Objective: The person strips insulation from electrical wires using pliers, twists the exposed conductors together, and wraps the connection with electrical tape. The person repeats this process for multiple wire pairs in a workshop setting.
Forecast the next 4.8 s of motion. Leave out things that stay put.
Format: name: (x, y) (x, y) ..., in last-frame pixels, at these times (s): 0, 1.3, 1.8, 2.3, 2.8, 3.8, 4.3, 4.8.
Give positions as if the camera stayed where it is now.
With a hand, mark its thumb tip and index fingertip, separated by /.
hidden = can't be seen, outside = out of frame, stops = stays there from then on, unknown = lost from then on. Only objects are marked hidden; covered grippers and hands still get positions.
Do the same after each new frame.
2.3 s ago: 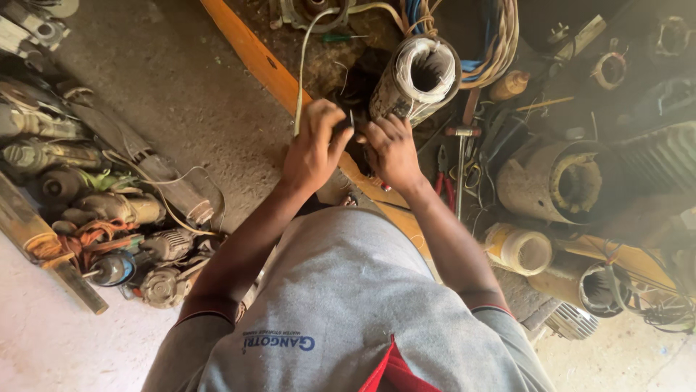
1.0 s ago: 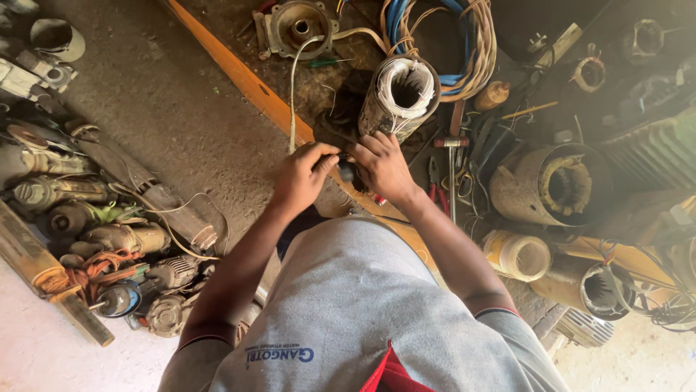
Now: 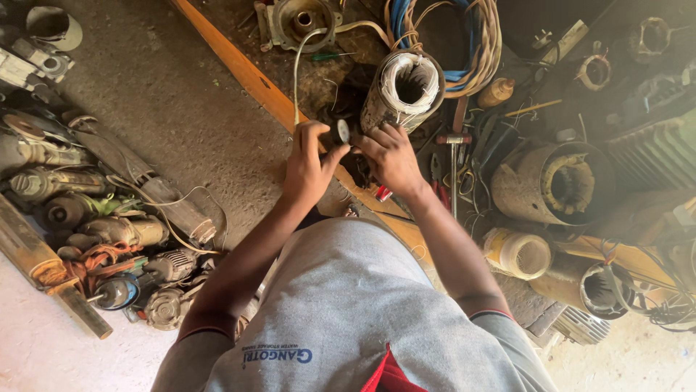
black electrical tape roll: (340, 132) (351, 164) (347, 124) (352, 151) (354, 138) (353, 129) (368, 155) (374, 159)
left hand: (343, 149)/(324, 132) (347, 148)/(344, 143) (356, 138)/(343, 138) (352, 142)/(351, 129) (346, 145)/(346, 140) (346, 148)/(346, 147) (352, 142)/(343, 146) (361, 128)/(351, 131)
right hand: (363, 152)/(358, 143) (367, 149)/(364, 137) (369, 145)/(367, 134) (374, 141)/(366, 129) (362, 129)/(369, 129) (372, 145)/(380, 131) (370, 156)/(377, 151) (373, 149)/(384, 144)

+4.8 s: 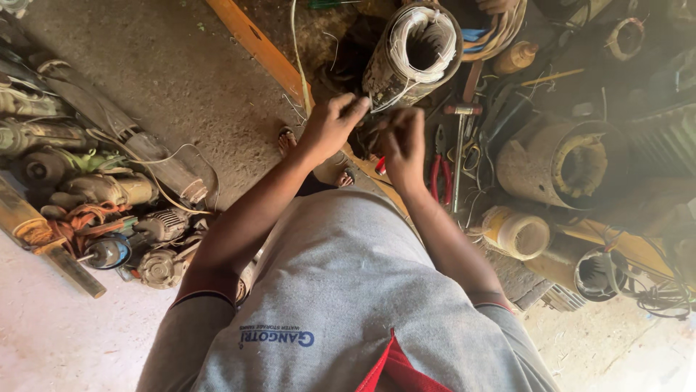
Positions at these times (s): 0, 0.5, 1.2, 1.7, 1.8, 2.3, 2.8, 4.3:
black electrical tape roll: (383, 133) (376, 101) (373, 101) (382, 113) (382, 102) (383, 124) (387, 121) (411, 116)
white cable with taped splice: (364, 110) (363, 118) (366, 117) (364, 112) (372, 115) (371, 110) (370, 108) (378, 123)
left hand: (370, 97)/(358, 99) (370, 122)/(364, 118) (372, 124)/(364, 126) (367, 118)/(366, 110) (371, 122)/(367, 114) (371, 117)/(367, 106) (377, 102)/(370, 99) (376, 138)/(388, 127)
right hand: (382, 121)/(395, 116) (397, 107)/(407, 95) (397, 111)/(405, 101) (406, 113)/(416, 105) (398, 111)/(404, 101) (397, 113)/(413, 107) (386, 125)/(395, 118) (414, 115)/(418, 99)

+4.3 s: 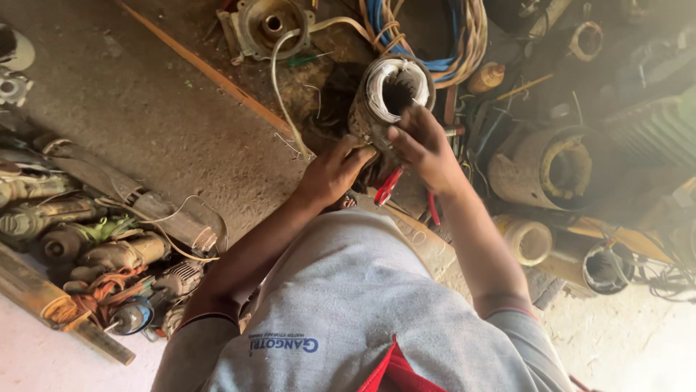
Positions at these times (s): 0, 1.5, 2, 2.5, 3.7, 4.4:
black electrical tape roll: (389, 135) (430, 161) (425, 149) (354, 165) (309, 163) (310, 150)
white cable with taped splice: (361, 147) (394, 144) (372, 151) (347, 139) (325, 142) (330, 135)
left hand: (362, 161)/(371, 149) (407, 145)/(404, 138) (342, 191)/(343, 189) (346, 166)/(339, 158) (317, 179)/(304, 162) (311, 167)/(306, 151)
right hand: (392, 134)/(393, 119) (434, 150)/(427, 142) (443, 140)/(421, 127) (354, 183)/(361, 172) (316, 186)/(319, 161) (336, 174)/(332, 132)

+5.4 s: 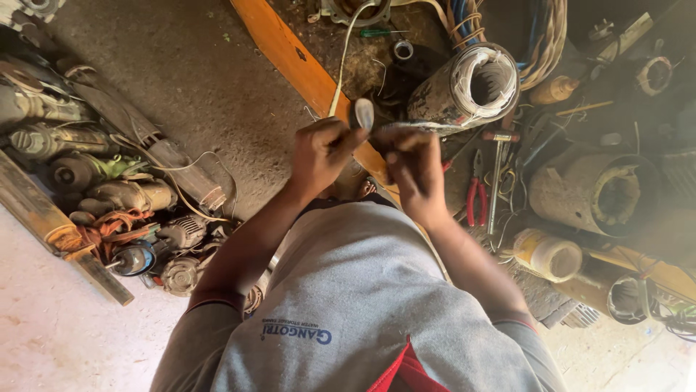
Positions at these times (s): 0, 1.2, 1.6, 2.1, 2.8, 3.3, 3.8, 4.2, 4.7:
black electrical tape roll: (362, 115) (387, 143) (396, 154) (393, 129) (399, 128) (397, 155) (387, 159) (380, 108) (376, 150)
white cable with taped splice: (386, 127) (402, 129) (402, 135) (407, 134) (409, 142) (408, 136) (395, 131) (377, 125) (382, 134)
left hand: (366, 129)/(345, 146) (365, 147)/(371, 132) (383, 129)/(369, 147) (388, 147)/(376, 141) (397, 154)/(398, 133) (380, 145)/(385, 123) (381, 122)/(371, 141) (371, 137)/(364, 133) (368, 128)/(361, 118)
right hand: (391, 154)/(404, 147) (404, 152)/(417, 146) (391, 162)/(403, 158) (409, 158)/(421, 149) (418, 153)/(427, 144) (415, 151)/(426, 136) (384, 158)/(395, 154) (404, 135)/(415, 118) (394, 136)/(405, 131)

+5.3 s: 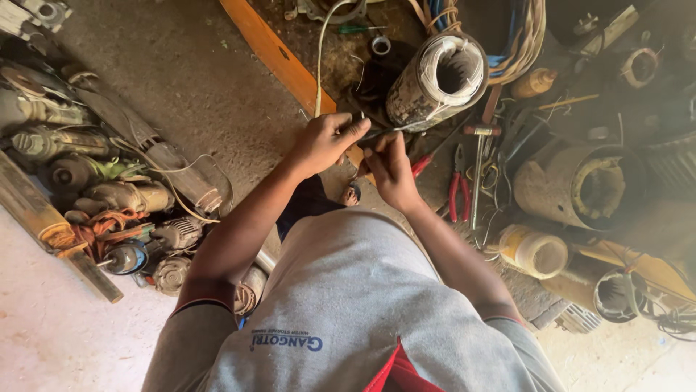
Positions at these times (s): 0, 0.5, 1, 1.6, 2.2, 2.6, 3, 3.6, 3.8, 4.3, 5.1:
black electrical tape roll: (372, 156) (375, 108) (381, 129) (383, 150) (386, 156) (384, 117) (392, 151) (395, 151) (402, 147) (402, 150) (409, 140)
white cable with taped splice: (377, 134) (383, 132) (366, 128) (383, 136) (392, 131) (383, 132) (390, 136) (395, 132) (391, 130) (392, 130) (398, 119)
left hand: (366, 124)/(350, 143) (372, 127)/(357, 131) (361, 131)/(365, 121) (375, 129)/(362, 131) (386, 123)/(380, 140) (383, 139)/(373, 127) (387, 131)/(369, 131) (394, 129)/(384, 143) (389, 137)/(388, 127) (394, 131)/(376, 135) (394, 126)/(394, 115)
right hand: (369, 151)/(378, 148) (398, 145)/(407, 141) (407, 137)/(415, 123) (390, 153)/(400, 147) (384, 155)/(395, 152) (419, 135)/(423, 126) (397, 147)/(410, 145) (390, 154)/(399, 152) (422, 137)/(432, 129) (402, 153)/(409, 148) (432, 128)/(439, 119)

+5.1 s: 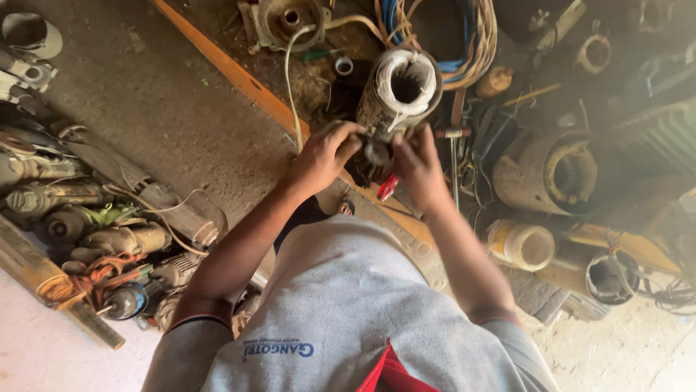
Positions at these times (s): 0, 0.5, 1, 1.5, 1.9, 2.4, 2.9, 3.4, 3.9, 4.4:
black electrical tape roll: (377, 151) (385, 151) (392, 149) (375, 120) (392, 149) (389, 137) (389, 124) (392, 137) (377, 249) (381, 168)
white cable with taped splice: (362, 134) (369, 136) (368, 129) (367, 134) (368, 137) (371, 129) (371, 137) (371, 136) (374, 137) (344, 171)
left hand: (359, 140)/(358, 131) (372, 133)/(364, 139) (375, 124)/(367, 143) (375, 140)/(368, 146) (376, 140)/(370, 131) (385, 115)/(378, 137) (379, 147)/(381, 125) (386, 123)/(380, 112) (402, 128)/(392, 130) (351, 186)/(347, 184)
right hand: (396, 138)/(401, 129) (381, 157)/(391, 150) (387, 146)/(397, 138) (394, 136)/(405, 130) (405, 139)/(414, 127) (390, 152)/(398, 143) (394, 120)/(394, 110) (393, 136)/(390, 125) (384, 261)/(367, 256) (385, 179)/(377, 177)

